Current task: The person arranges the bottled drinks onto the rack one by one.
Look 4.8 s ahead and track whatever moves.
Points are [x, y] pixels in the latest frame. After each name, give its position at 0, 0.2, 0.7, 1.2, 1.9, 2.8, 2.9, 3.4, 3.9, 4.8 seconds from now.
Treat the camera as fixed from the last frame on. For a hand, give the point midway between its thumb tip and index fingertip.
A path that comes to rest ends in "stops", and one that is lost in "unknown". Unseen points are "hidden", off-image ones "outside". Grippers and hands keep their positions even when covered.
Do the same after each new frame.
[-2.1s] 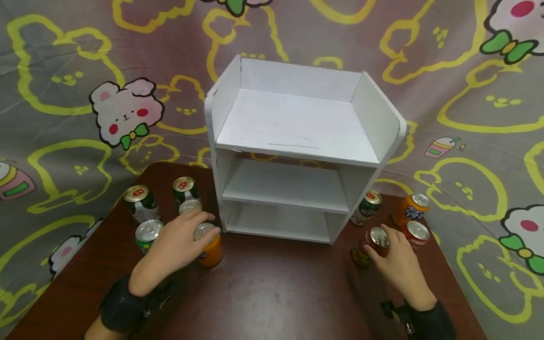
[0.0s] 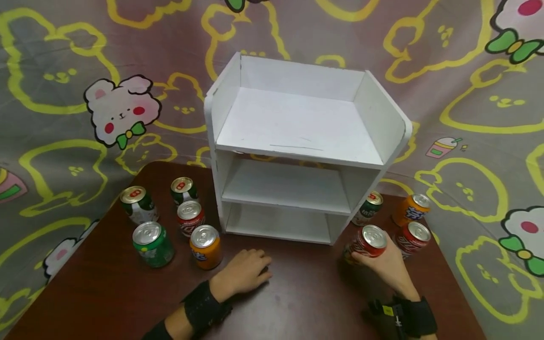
red Coca-Cola can: [366, 246] [366, 239] [358, 218] [344, 189] [326, 131] [289, 113] [288, 112] [282, 108] [268, 105] [248, 103]
right hand: [362, 242] [361, 236] [351, 214] [336, 182] [316, 121] [281, 101] [281, 99] [274, 99] [260, 107] [242, 112]

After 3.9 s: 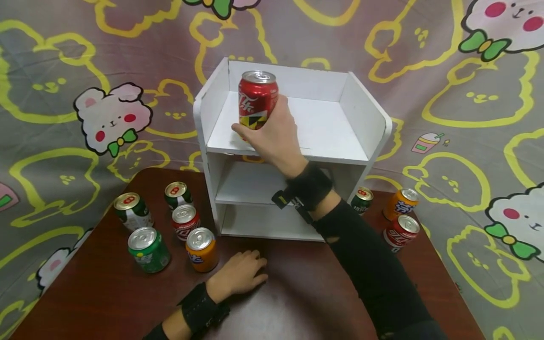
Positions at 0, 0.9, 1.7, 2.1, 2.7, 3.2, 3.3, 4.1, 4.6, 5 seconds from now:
red Coca-Cola can: [257, 107] [238, 105] [237, 105] [236, 105] [236, 105] [235, 104] stops
right hand: [249, 109] [232, 114] [231, 115] [230, 117] [232, 119] [230, 114] [229, 115] stops

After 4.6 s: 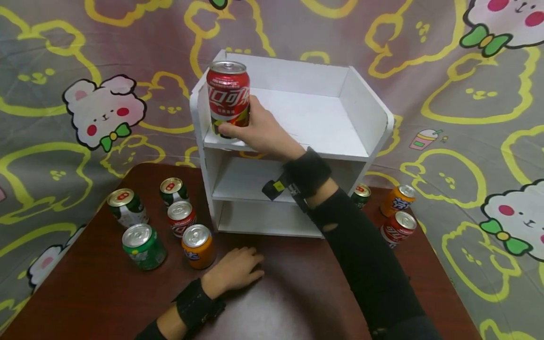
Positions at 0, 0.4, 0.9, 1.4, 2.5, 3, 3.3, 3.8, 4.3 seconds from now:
left hand: [262, 270] [262, 271] [262, 271] [262, 271] [260, 272] [250, 279] [245, 283] [232, 289] [206, 292]
right hand: [226, 113] [223, 113] [224, 115] [225, 114] [284, 173] [304, 221] [311, 234] [320, 244] [321, 247]

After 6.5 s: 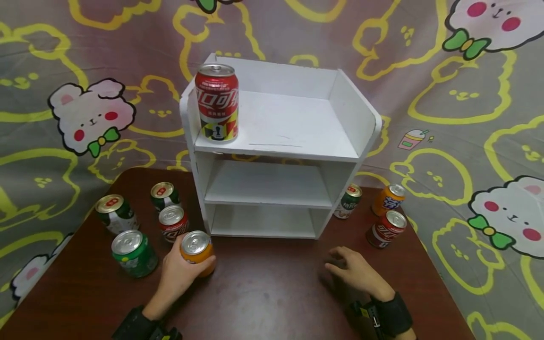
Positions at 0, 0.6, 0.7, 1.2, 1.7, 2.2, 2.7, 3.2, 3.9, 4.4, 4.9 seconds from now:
orange Fanta can: [198, 253] [209, 227] [214, 218] [243, 181] [274, 136] [282, 120] [280, 117] [281, 114] stops
left hand: [203, 245] [216, 218] [222, 210] [252, 168] [284, 123] [292, 105] [288, 103] [283, 97] [277, 117] stops

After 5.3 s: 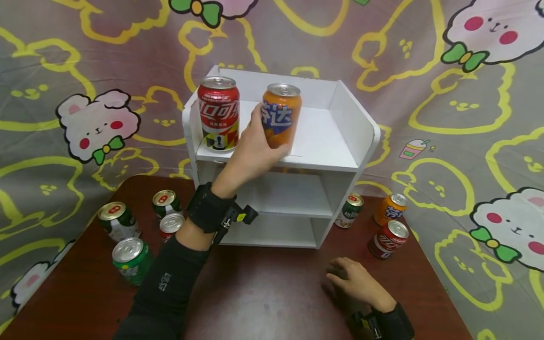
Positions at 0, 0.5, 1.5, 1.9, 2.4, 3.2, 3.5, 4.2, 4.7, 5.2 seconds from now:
left hand: [276, 123] [276, 122] [274, 120] [274, 121] [269, 130] [251, 209] [229, 236] [193, 268] [166, 291] [129, 294]
right hand: [327, 270] [327, 271] [328, 269] [328, 270] [327, 270] [327, 272] [326, 273] [325, 274] [332, 270] [338, 268]

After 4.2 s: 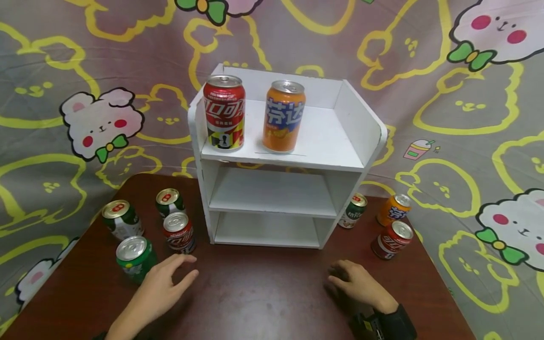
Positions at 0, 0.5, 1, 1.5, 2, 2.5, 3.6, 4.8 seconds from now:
green Sprite can: [138, 259] [138, 259] [138, 259] [138, 259] [138, 259] [142, 260] [215, 243] [307, 176]
left hand: [197, 267] [170, 290] [133, 292] [128, 269] [137, 256] [144, 253] [222, 233] [313, 163]
right hand: [328, 274] [335, 270] [341, 268] [345, 271] [346, 273] stops

